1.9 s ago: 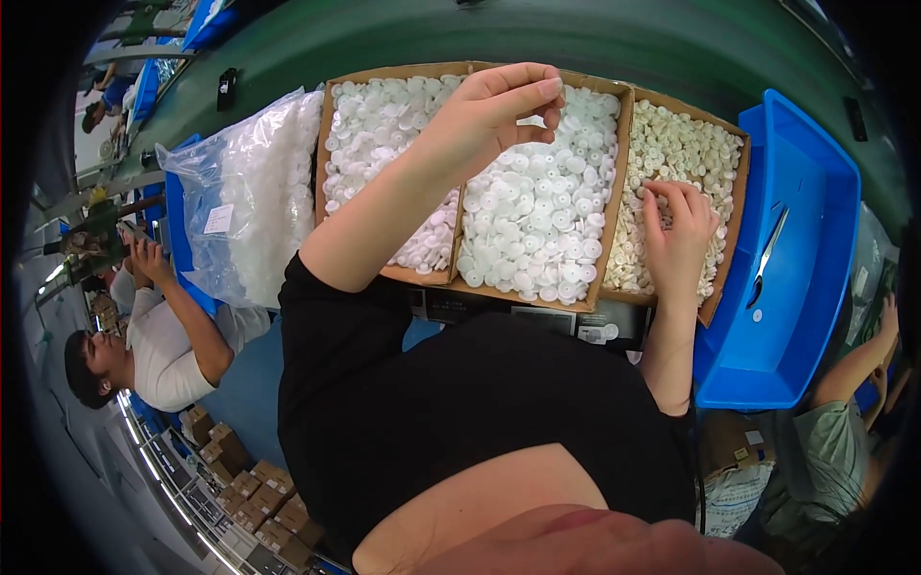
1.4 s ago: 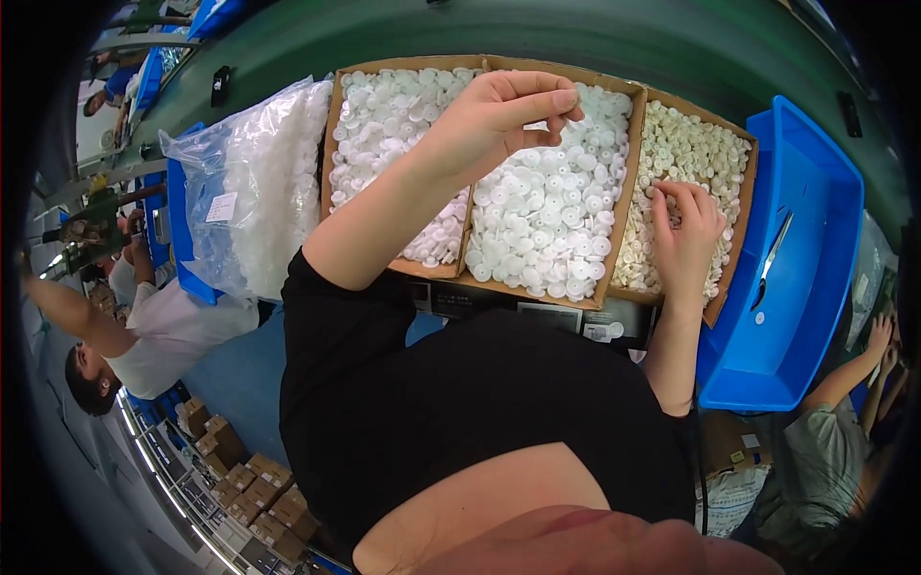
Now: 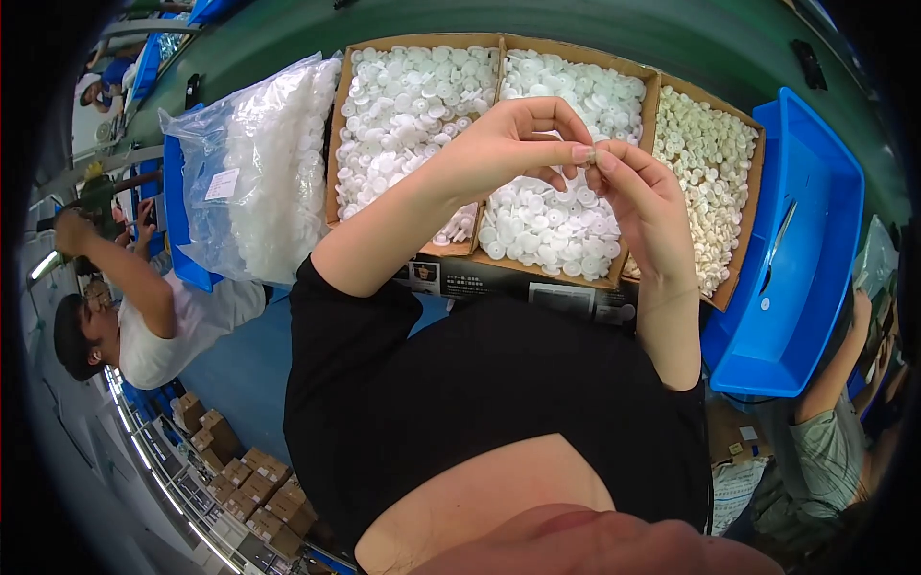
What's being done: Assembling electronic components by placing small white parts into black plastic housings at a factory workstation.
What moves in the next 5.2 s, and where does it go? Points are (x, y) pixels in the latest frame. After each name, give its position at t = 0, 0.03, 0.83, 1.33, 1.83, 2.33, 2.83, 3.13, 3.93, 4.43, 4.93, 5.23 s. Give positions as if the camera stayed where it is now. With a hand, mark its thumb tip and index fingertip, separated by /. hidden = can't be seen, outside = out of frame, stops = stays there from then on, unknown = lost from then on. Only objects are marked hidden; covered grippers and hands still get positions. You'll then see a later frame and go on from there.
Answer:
black plastic housing: hidden hidden (284, 3) (282, 19) outside (539, 118) stops
small cream gear: (591, 154) (591, 154) hidden hidden hidden (629, 215) (611, 214) (604, 208) stops
left hand: (587, 157)/(589, 145) (586, 158)/(588, 145) (497, 28)/(509, 33) (316, 9)/(304, 11) outside (582, 202)/(595, 185) (596, 214)/(608, 204) (595, 212)/(603, 199) (595, 226)/(602, 210) (596, 229)/(598, 212) (599, 227)/(600, 200) (599, 229)/(596, 200)
right hand: (606, 158)/(585, 153) (605, 159)/(584, 154) (605, 151)/(597, 143) (681, 141)/(683, 131) (661, 152)/(684, 125) (634, 228)/(659, 197) (616, 229)/(611, 215) (608, 224)/(607, 207) (591, 238)/(602, 230) stops

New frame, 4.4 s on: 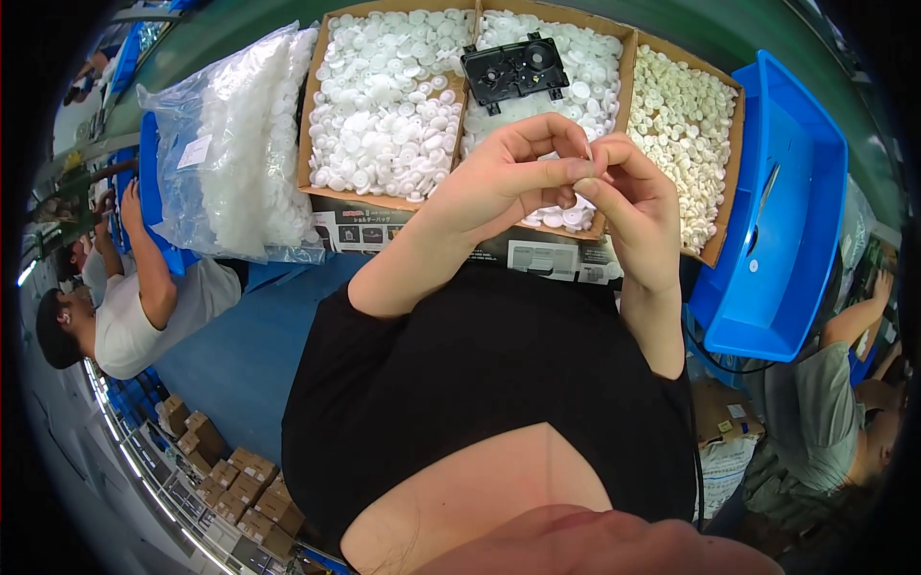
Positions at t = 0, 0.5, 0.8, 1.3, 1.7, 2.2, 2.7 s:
left hand: (578, 170)/(578, 152) (580, 167)/(580, 140) (581, 168)/(576, 139) (564, 140)/(566, 119) outside outside outside
right hand: (576, 185)/(587, 173) (577, 183)/(587, 172) (576, 180)/(586, 168) (589, 169)/(597, 161) (626, 125)/(623, 110) (672, 84)/(670, 70) (688, 120)/(686, 112)

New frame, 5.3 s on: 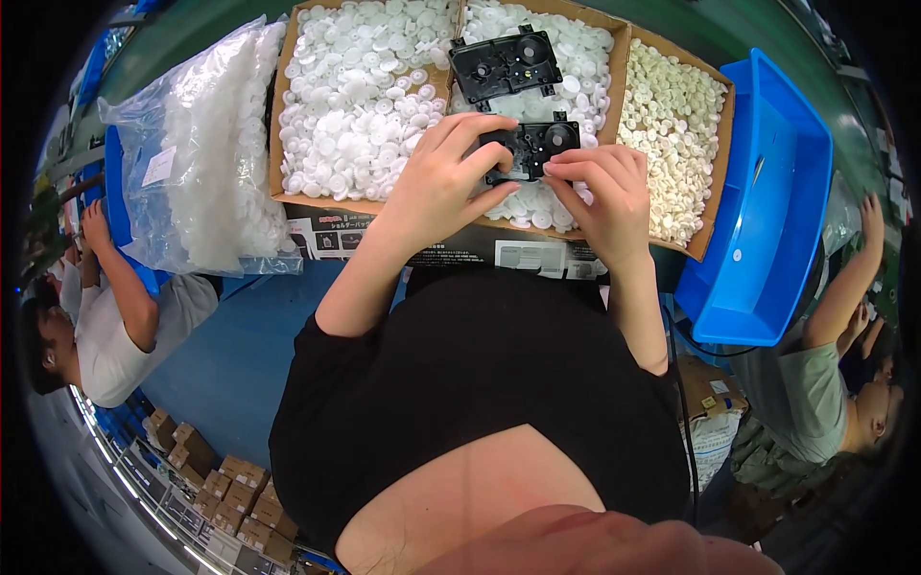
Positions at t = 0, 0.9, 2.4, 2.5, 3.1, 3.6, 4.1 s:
black plastic housing: (505, 66) (513, 62) hidden (515, 83) stops
left hand: (511, 184)/(501, 172) (503, 88)/(511, 36) unknown
right hand: (557, 180)/(556, 168) (623, 124)/(628, 116) (536, 112)/(536, 95) (536, 110)/(536, 94) (547, 118)/(548, 102) (645, 116)/(648, 102) (624, 94)/(630, 86)

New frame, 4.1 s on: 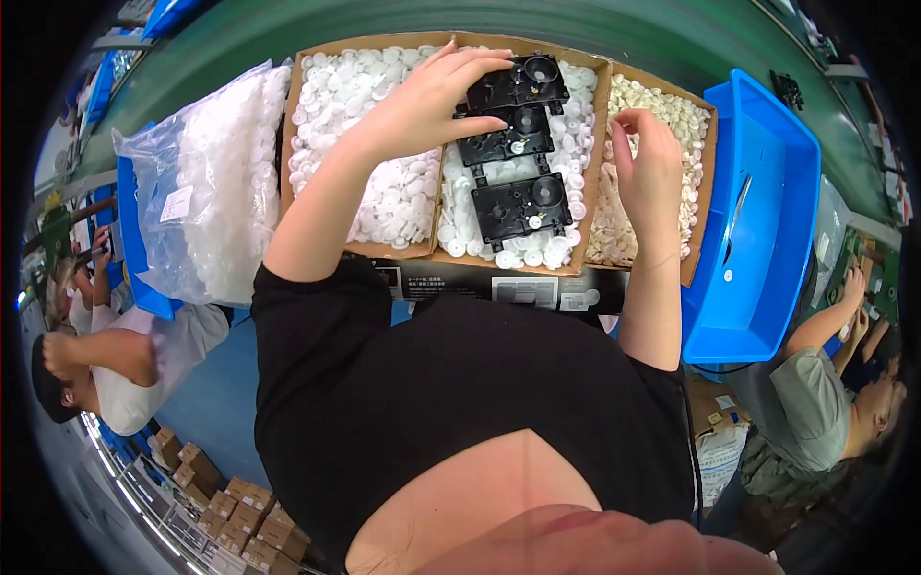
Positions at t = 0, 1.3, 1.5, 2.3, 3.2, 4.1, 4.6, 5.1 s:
black plastic housing: (515, 83) (506, 84) (508, 83) (502, 80) (502, 80) (502, 80) (492, 89) (489, 82)
white plastic gear: hidden hidden hidden (571, 108) (523, 75) (511, 81) (509, 88) (502, 88)
white plastic gear: hidden hidden hidden (401, 106) (377, 78) (404, 94) (430, 86) (469, 75)
left hand: (503, 121)/(512, 62) (505, 120)/(518, 62) (504, 116)/(516, 60) (418, 103)/(423, 88) (441, 61)/(443, 52) (470, 86)/(486, 73) (512, 60)/(518, 26) (496, 104)/(502, 38)
right hand: (610, 132)/(616, 124) (541, 89)/(541, 78) (556, 93)/(559, 83) (580, 114)/(584, 105) (547, 89)/(530, 63) (532, 98)/(513, 72) (533, 78)/(523, 54) (531, 79)/(527, 63)

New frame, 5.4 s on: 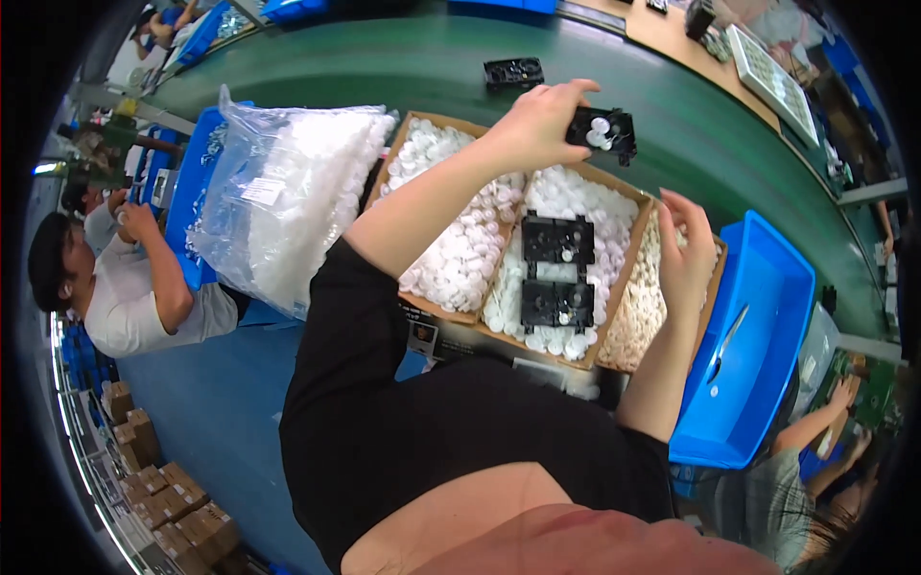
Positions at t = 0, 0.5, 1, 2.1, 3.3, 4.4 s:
black plastic housing: (602, 134) (315, 103) stops
black plastic housing: (512, 73) (475, 62) (566, 170) (564, 190) stops
white plastic gear: (594, 138) (526, 96) (526, 96) hidden hidden hidden
white plastic gear: (600, 126) (529, 89) (529, 89) hidden hidden hidden
white plastic gear: hidden hidden hidden hidden (623, 206) (567, 191)
white plastic gear: hidden hidden hidden hidden (537, 150) (569, 160)
left hand: (580, 152)/(594, 90) (479, 70)/(466, 47) (572, 174)/(575, 137) (536, 178)/(544, 149) (541, 155)/(548, 146) (567, 164)/(572, 154)
right hand: (658, 211)/(661, 196) (665, 260)/(668, 252) (681, 247)/(687, 236) (606, 203)/(610, 193) (623, 221)/(625, 214) (576, 191)/(575, 183)

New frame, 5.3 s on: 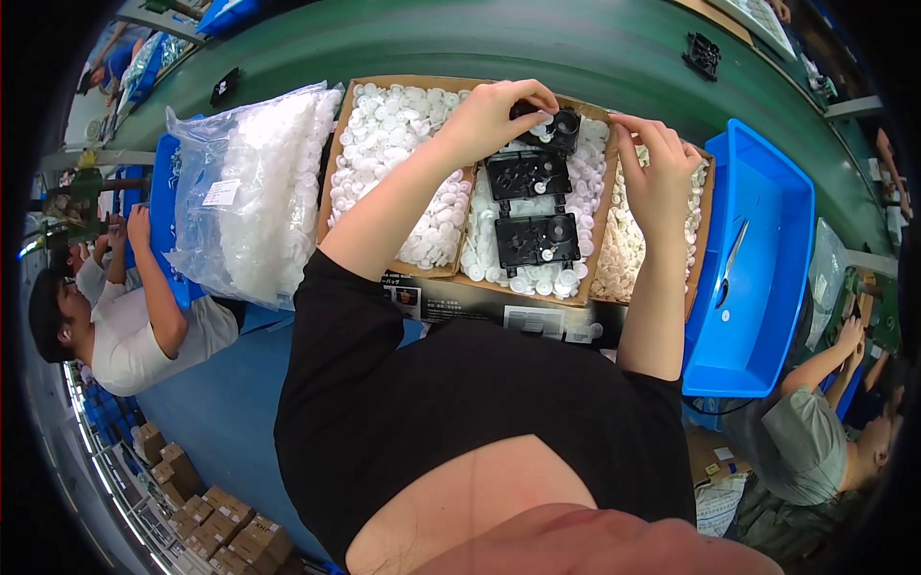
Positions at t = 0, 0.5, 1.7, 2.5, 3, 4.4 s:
black plastic housing: (527, 175) (527, 175) (527, 175) (526, 173) (532, 171) (479, 32)
black plastic housing: (547, 126) (547, 94) (429, 47) stops
white plastic gear: (538, 131) (538, 98) hidden hidden hidden hidden
white plastic gear: (547, 118) (544, 84) hidden hidden hidden hidden
white plastic gear: hidden hidden (447, 127) (544, 155) (537, 167) hidden
left hand: (546, 124)/(554, 108) (538, 103)/(551, 71) (443, 126)/(453, 124) (534, 152)/(540, 110) (523, 186)/(541, 129) (541, 103)/(536, 46)
right hand: (618, 133)/(614, 122) (600, 146)/(603, 142) (539, 188)/(542, 174) (553, 166)/(555, 154) (565, 167)/(566, 158) (641, 168)/(643, 166)

